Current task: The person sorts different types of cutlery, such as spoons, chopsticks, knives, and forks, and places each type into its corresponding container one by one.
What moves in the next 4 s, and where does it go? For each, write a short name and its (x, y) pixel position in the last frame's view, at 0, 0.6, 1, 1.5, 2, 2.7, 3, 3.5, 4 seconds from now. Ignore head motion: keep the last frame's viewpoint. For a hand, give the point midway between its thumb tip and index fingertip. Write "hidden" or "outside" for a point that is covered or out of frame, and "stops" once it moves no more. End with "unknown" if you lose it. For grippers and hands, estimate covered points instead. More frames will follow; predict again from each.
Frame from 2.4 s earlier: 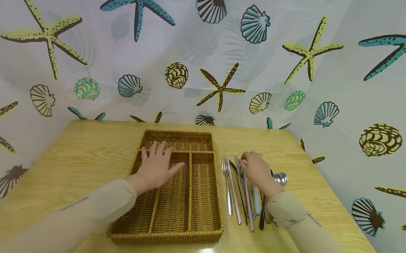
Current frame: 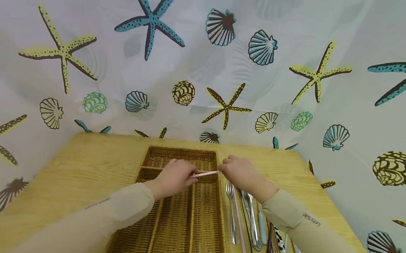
pink chopstick: (206, 174) (198, 159) (187, 157) (187, 158) (186, 161) (186, 155) stops
pink chopstick: (239, 219) (239, 219) (239, 219) (239, 219) (239, 219) (239, 219) (237, 212) (241, 206) (221, 195)
left hand: (199, 176) (182, 159) (169, 157) (173, 160) (172, 162) (173, 151) (170, 155) (175, 160) (186, 165)
right hand: (222, 169) (229, 160) (240, 164) (242, 168) (241, 181) (234, 192) (233, 194) (242, 187) (237, 177)

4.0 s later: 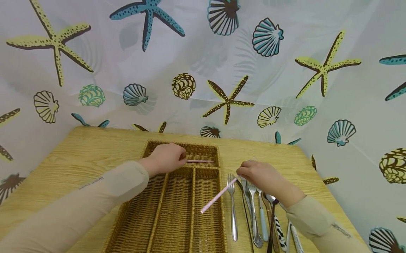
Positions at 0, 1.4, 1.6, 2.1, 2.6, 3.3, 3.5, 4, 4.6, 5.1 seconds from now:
pink chopstick: (222, 193) (204, 163) (200, 158) (185, 153) (181, 155) stops
left hand: (186, 162) (193, 162) (186, 158) (173, 154) (172, 156) (171, 158) (173, 155) (180, 159) (178, 164) (181, 169)
right hand: (239, 174) (224, 162) (234, 159) (253, 162) (267, 169) (272, 180) (277, 186) (275, 208) stops

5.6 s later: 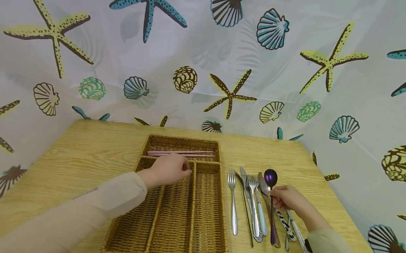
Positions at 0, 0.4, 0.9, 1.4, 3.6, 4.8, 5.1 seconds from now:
purple metallic spoon: (271, 204) (252, 193) (228, 187) (208, 187) (150, 204) stops
spoon with cow-print handle: (278, 212) (278, 212) (278, 212) (278, 212) (278, 212) (275, 199) (265, 194)
left hand: (191, 173) (193, 177) (204, 187) (209, 187) (153, 193) (166, 176) (168, 175)
right hand: (268, 193) (249, 181) (228, 175) (212, 173) (278, 201) (273, 196) (262, 191)

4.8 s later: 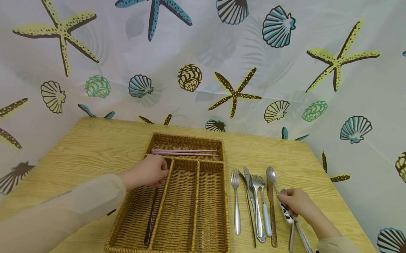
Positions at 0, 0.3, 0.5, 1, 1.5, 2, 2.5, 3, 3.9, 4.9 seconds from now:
spoon with cow-print handle: (280, 199) (270, 194) (261, 190) (238, 189) (206, 187) (183, 184) (153, 193) (154, 199) (148, 199) (148, 199)
spoon with white handle: (298, 225) (298, 225) (298, 225) (298, 225) (298, 225) (298, 225) (298, 225) (298, 225) (295, 219) (282, 198)
left hand: (169, 174) (172, 173) (175, 173) (187, 173) (202, 175) (186, 170) (159, 180) (158, 184) (160, 169) (166, 164)
right hand: (277, 197) (266, 191) (257, 188) (235, 187) (206, 189) (204, 182) (219, 179) (227, 184) (293, 219) (276, 195)

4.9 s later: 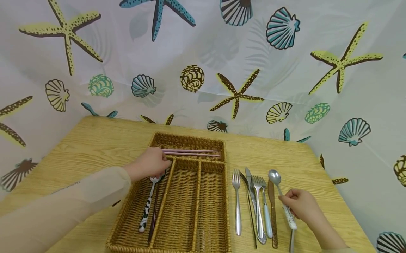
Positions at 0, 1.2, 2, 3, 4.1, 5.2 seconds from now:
spoon with white handle: (284, 200) (214, 190) (173, 186) (158, 199) stops
plain silver spoon: (293, 232) (293, 232) (293, 232) (293, 232) (297, 221) (288, 206)
left hand: (168, 164) (198, 171) (177, 174) (163, 185) (165, 172) (169, 166)
right hand: (278, 197) (214, 186) (216, 182) (254, 187) (295, 228) (282, 208)

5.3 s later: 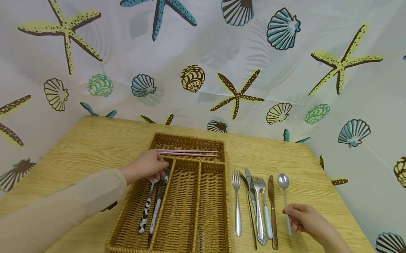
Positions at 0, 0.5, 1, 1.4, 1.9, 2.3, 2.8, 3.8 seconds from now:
plain silver spoon: (286, 205) (267, 199) (238, 192) (215, 189) (196, 190) (168, 187) (152, 197) (153, 205)
left hand: (170, 166) (174, 163) (180, 164) (191, 168) (200, 177) (175, 175) (157, 181) (169, 167)
right hand: (279, 207) (261, 199) (234, 195) (213, 193) (196, 197) (206, 191) (220, 187) (251, 207)

